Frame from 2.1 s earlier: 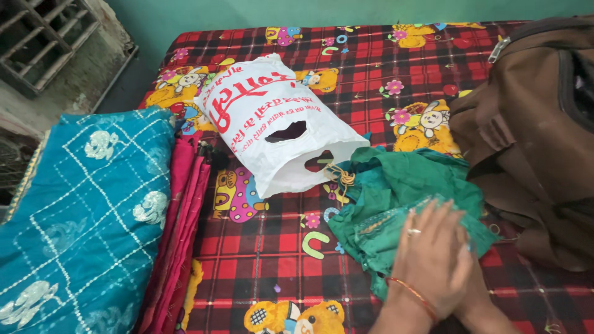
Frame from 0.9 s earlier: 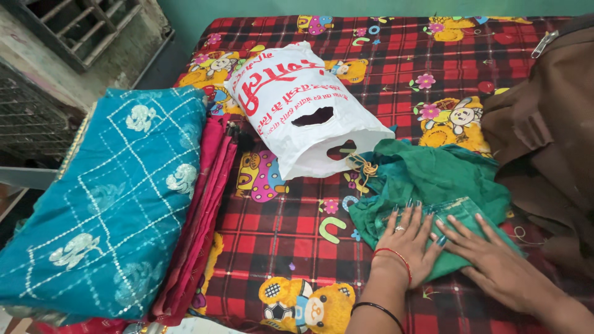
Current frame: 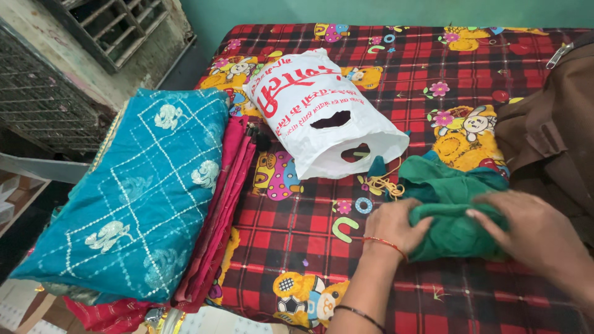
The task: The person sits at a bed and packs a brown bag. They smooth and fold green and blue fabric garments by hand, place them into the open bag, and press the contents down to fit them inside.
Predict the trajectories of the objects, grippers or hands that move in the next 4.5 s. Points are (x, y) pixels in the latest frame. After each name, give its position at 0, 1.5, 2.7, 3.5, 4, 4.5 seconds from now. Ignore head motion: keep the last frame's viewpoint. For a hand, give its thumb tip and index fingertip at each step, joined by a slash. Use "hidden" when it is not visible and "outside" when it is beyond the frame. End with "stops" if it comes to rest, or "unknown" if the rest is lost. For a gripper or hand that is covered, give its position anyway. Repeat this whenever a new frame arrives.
left hand: (430, 222)/(421, 208) (448, 220)/(430, 197) (451, 208)/(450, 182) (448, 206)/(448, 185) (454, 203)/(449, 185) (458, 204)/(438, 185)
right hand: (471, 214)/(477, 197) (450, 248)/(437, 211) (461, 210)/(460, 183) (455, 209)/(456, 185) (452, 232)/(461, 194) (461, 246)/(449, 212)

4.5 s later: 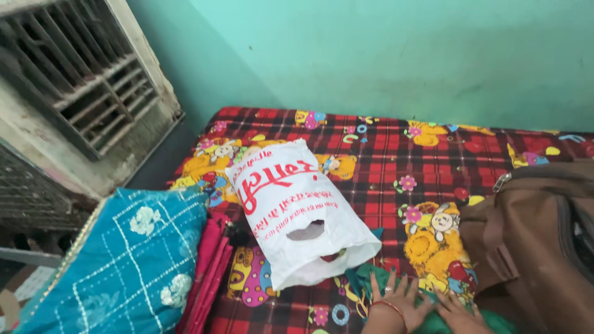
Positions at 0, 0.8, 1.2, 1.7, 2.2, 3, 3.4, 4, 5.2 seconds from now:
green garment with tassel cords: (432, 311) (547, 231) outside outside outside outside outside outside outside
left hand: (433, 303)/(415, 275) (521, 228)/(531, 204) outside outside outside outside outside outside outside
right hand: outside/(428, 297) (545, 237)/(530, 211) outside outside outside outside outside outside outside

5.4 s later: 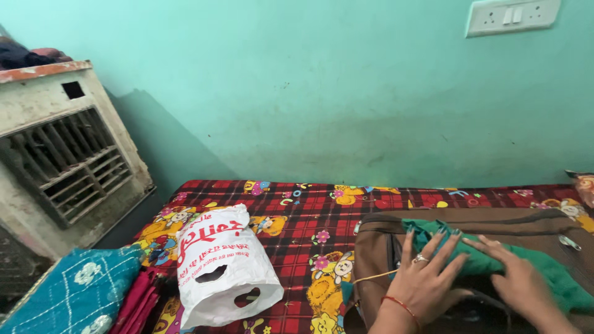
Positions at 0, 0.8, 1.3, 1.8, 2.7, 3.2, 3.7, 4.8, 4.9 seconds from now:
green garment with tassel cords: (492, 260) (497, 213) (511, 205) (530, 195) (496, 229) (493, 257) (485, 270) (462, 274) (462, 274)
brown travel bag: (473, 278) (463, 264) (479, 251) (487, 243) (463, 241) (471, 248) (478, 250) (465, 251) (465, 251)
left hand: (470, 293)/(461, 252) (464, 252)/(439, 226) (417, 241)/(424, 232) (410, 195)/(405, 187) (485, 216)/(475, 191) (469, 211)/(451, 189) (470, 213)/(450, 188) (463, 211)/(449, 188) (454, 205)/(442, 194)
right hand: (495, 277)/(473, 237) (536, 236)/(519, 203) unknown

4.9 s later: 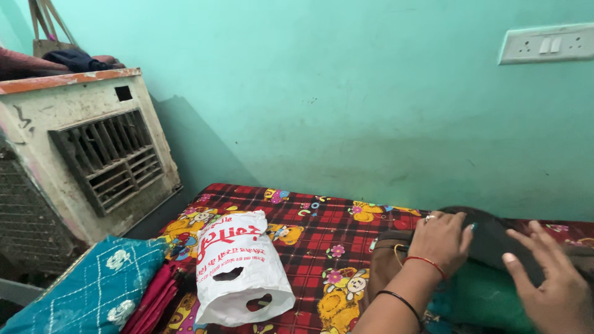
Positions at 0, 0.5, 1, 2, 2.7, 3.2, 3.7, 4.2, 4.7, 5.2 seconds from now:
brown travel bag: (483, 278) (389, 276) (389, 276) (389, 276) (389, 276) (389, 276) (389, 276) hidden hidden hidden
left hand: (472, 230)/(461, 219) (428, 226)/(419, 224) (367, 225)/(357, 215) (312, 227)/(303, 213) (313, 239)/(302, 226) (303, 239)/(292, 226) (248, 235)/(240, 222) (191, 246)/(184, 235) (147, 260)/(142, 249) (120, 293)/(110, 279)
right hand: (508, 259)/(516, 234) (494, 237)/(498, 224) (408, 237)/(412, 222) (326, 236)/(333, 214) (324, 244)/(328, 222) (316, 244)/(321, 222) (264, 235)/(271, 215) (213, 240)/(220, 222) (169, 255)/(176, 237) (137, 288)/(143, 271)

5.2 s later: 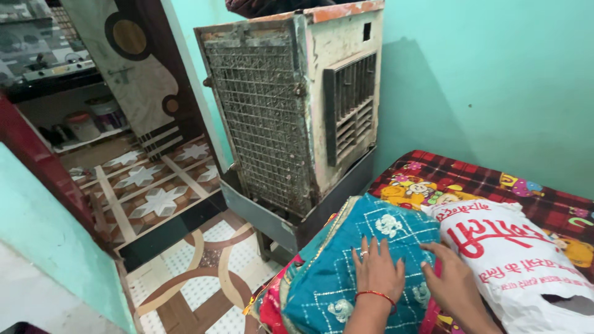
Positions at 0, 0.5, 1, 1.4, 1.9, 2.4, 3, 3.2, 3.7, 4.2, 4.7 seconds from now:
blue saree with white embroidery: (360, 264) (360, 264) (360, 264) (376, 262) (377, 261) (374, 259) (369, 262) (368, 266) (382, 268) (385, 263) (383, 255)
left hand: (403, 261)/(382, 239) (380, 286)/(367, 261) (350, 279)/(331, 252) (335, 277)/(316, 264) (336, 254)/(324, 261) (363, 258)/(342, 253) (395, 248)/(391, 255) (392, 247)/(381, 248) (398, 259)/(377, 239) (401, 247)/(372, 251) (397, 248)/(382, 247)
right hand: (424, 264)/(425, 245) (388, 309)/(394, 280) (361, 328)/(362, 298) (348, 326)/(341, 302) (380, 293)/(379, 290) (398, 285)/(396, 277) (407, 277)/(400, 259) (405, 295)/(398, 264) (449, 299)/(451, 302) (451, 296)/(434, 295) (457, 304)/(441, 284)

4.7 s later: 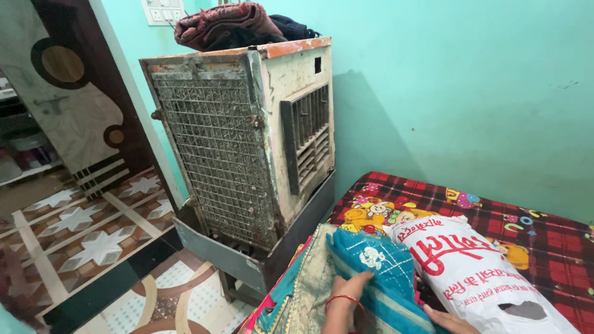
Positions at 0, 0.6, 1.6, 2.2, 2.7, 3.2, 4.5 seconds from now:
blue saree with white embroidery: (357, 283) (356, 284) (384, 279) (461, 294) (577, 316) outside outside
left hand: (371, 274)/(356, 274) (342, 261)/(322, 257) (477, 290)/(470, 253) outside outside outside outside
right hand: (429, 322)/(413, 303) (430, 297)/(421, 294) (520, 265)/(497, 266) outside outside outside outside

